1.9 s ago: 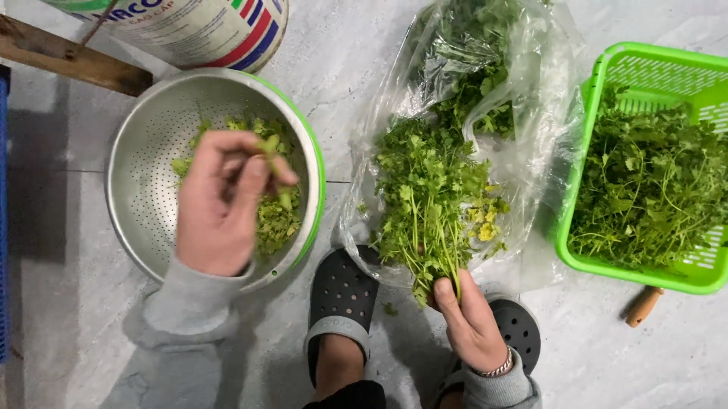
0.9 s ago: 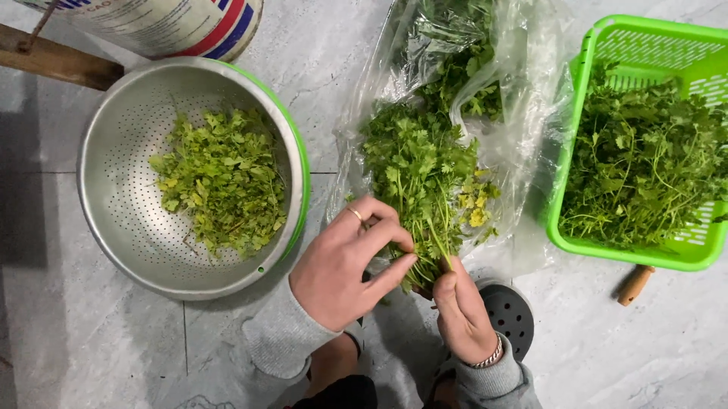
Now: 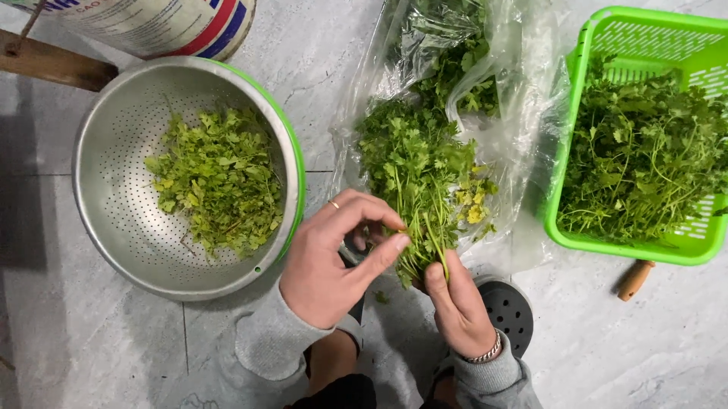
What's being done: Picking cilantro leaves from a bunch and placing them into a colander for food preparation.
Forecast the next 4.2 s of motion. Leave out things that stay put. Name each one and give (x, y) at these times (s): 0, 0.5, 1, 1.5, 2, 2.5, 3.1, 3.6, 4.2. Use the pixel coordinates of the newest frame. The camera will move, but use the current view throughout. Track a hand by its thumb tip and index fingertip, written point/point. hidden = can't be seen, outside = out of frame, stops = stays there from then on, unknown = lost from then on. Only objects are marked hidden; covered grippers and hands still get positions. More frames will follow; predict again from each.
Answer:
leafy cilantro bunch: (414, 191) (413, 189) (382, 188) (386, 193) (400, 202) (404, 202) (395, 202) (396, 202) (404, 201)
left hand: (403, 242)/(397, 231) (275, 192)/(257, 144) (404, 244)/(395, 220) (385, 231)/(366, 243) (409, 247)/(428, 223) (409, 250)/(427, 224) (412, 265)/(424, 234) (435, 272)/(436, 238) (425, 266)/(428, 227)
right hand: (430, 269)/(416, 266) (429, 268)/(420, 273) (403, 283)/(402, 247) (463, 250)/(489, 229) (461, 221)/(461, 207) (491, 206)/(487, 192) (451, 251)/(463, 224) (437, 255)/(441, 236) (482, 237)/(483, 230)

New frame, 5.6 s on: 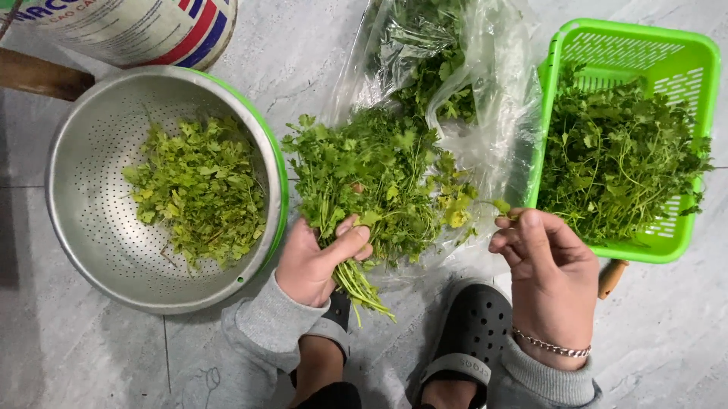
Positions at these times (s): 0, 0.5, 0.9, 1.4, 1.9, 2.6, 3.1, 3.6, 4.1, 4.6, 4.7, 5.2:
leafy cilantro bunch: (338, 193) (337, 191) (333, 191) (381, 196) (375, 187) (356, 172) (330, 164) (311, 166) (318, 166) (316, 165) (314, 161) (319, 165)
left hand: (364, 240)/(352, 201) (359, 236)/(356, 210) (359, 232)/(369, 186) (381, 239)/(421, 227) (369, 215)/(404, 176) (373, 206)/(391, 165) (364, 202)/(360, 139) (358, 199)/(332, 131) (370, 209)/(342, 139) (363, 205)/(335, 135) stops
right hand: (532, 221)/(521, 217) (510, 226)/(521, 203) (459, 258)/(456, 242) (374, 300)/(390, 274) (407, 275)/(384, 273) (433, 266)/(405, 238) (469, 259)/(456, 242) (425, 246)/(425, 235) (416, 251)/(434, 234) (456, 242)/(459, 232) (470, 238)/(474, 228) (464, 246)/(515, 187)

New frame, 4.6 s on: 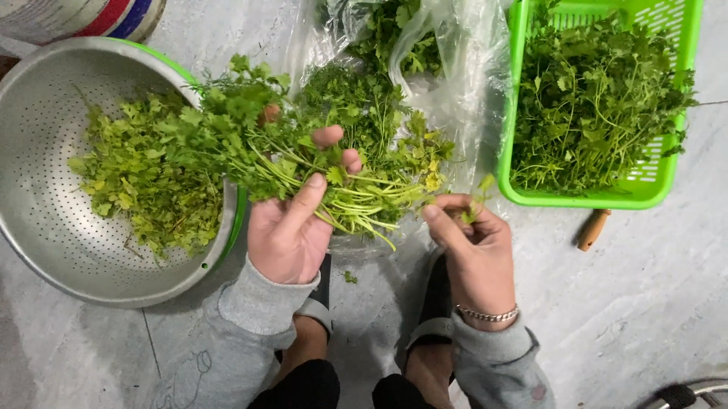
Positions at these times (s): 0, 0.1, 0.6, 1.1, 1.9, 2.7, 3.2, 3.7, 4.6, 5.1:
leafy cilantro bunch: (264, 145) (261, 142) (268, 145) (276, 148) (284, 152) (271, 147) (280, 152) (268, 149) (312, 165) (297, 162)
left hand: (322, 186)/(283, 110) (319, 181)/(281, 107) (324, 185)/(285, 109) (335, 189)/(310, 120) (339, 190)/(303, 116) (327, 187)/(293, 113) (340, 193)/(306, 119) (333, 191)/(295, 112) (349, 204)/(323, 114) (336, 199)/(318, 117)
right hand: (430, 216)/(433, 206) (445, 211)/(449, 199) (440, 219)/(491, 152) (410, 225)/(424, 196) (398, 233)/(413, 214) (436, 208)/(442, 201) (406, 218)/(406, 213) (458, 216)/(457, 207) (407, 230)/(405, 208) (449, 209)/(450, 195)

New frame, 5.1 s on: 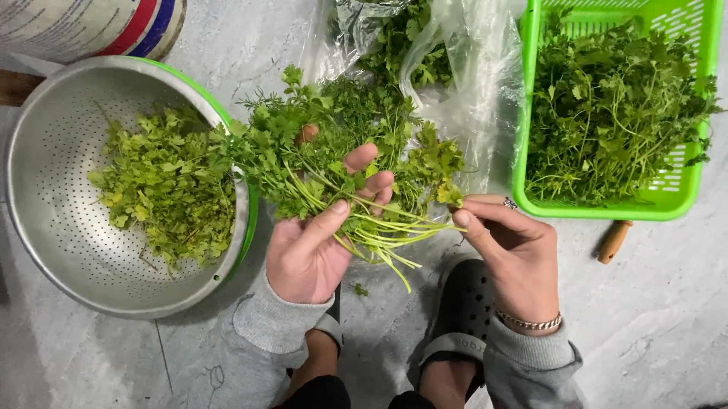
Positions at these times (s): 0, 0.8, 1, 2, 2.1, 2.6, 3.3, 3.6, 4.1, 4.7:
leafy cilantro bunch: (307, 176) (336, 171) (335, 168) (314, 175) (317, 175) (349, 175) (348, 182) (333, 204) (529, 129) (626, 130)
left hand: (345, 213)/(329, 132) (370, 233)/(364, 142) (362, 221)/(368, 144) (309, 182)/(331, 159) (312, 183)/(335, 157) (374, 230)/(398, 192) (368, 240)/(376, 167) (319, 239)/(335, 246) (530, 195)/(570, 147) (539, 132)/(533, 88)
right hand: (458, 223)/(459, 208) (427, 245)/(419, 239) (439, 246)/(432, 240) (477, 225)/(471, 213) (465, 221)/(484, 170) (368, 310)/(381, 265) (418, 270)/(423, 251) (418, 271)/(422, 246) (509, 258)/(518, 231) (627, 241)/(646, 221)

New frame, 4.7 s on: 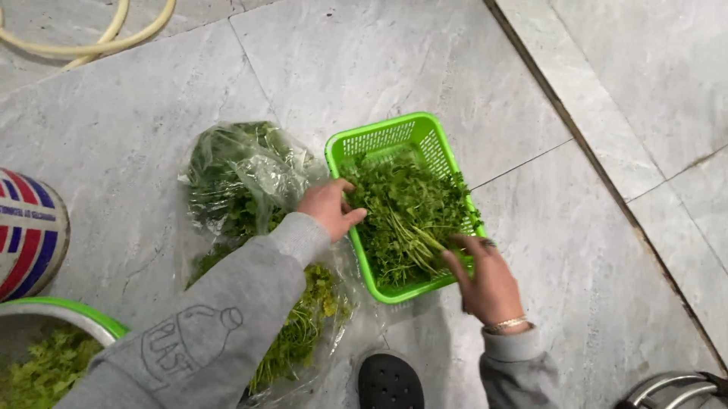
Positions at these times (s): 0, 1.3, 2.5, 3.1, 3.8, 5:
few thin herb sprigs: hidden hidden (279, 290) (256, 290) (279, 289) (280, 294)
left hand: (363, 215)/(350, 192) (260, 333)/(256, 336) (291, 333)/(283, 315) (274, 330)/(278, 336) (303, 330)/(307, 337) (271, 325)/(276, 335)
right hand: (444, 256)/(451, 238) (316, 311)/(319, 312) (303, 329)/(302, 330) (293, 315)/(288, 319) (311, 335)/(310, 337) (302, 321)/(304, 327)

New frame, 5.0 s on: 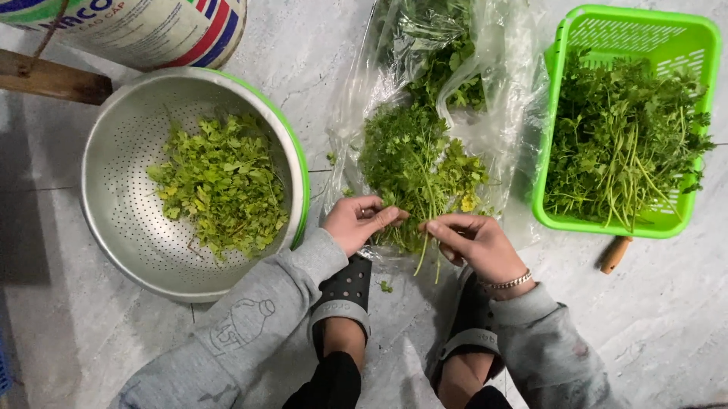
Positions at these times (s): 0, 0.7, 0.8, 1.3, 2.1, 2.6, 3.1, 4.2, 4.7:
few thin herb sprigs: (421, 184) (441, 181) (441, 181) (427, 177) (422, 178) (429, 182) (434, 181) (429, 159) outside
left hand: (399, 209)/(393, 220) (404, 249)/(395, 253) (406, 250)/(398, 252) (412, 232)/(415, 230) (415, 244)/(410, 243) (406, 236)/(404, 244) (400, 228)/(401, 225) (401, 202)/(393, 195) (388, 211)/(393, 208)
right hand: (433, 223)/(428, 229) (461, 202)/(450, 213) (460, 202)/(448, 212) (433, 206)/(424, 215) (421, 213)/(422, 214) (419, 217)/(420, 216) (422, 214)/(424, 216) (445, 203)/(442, 213) outside

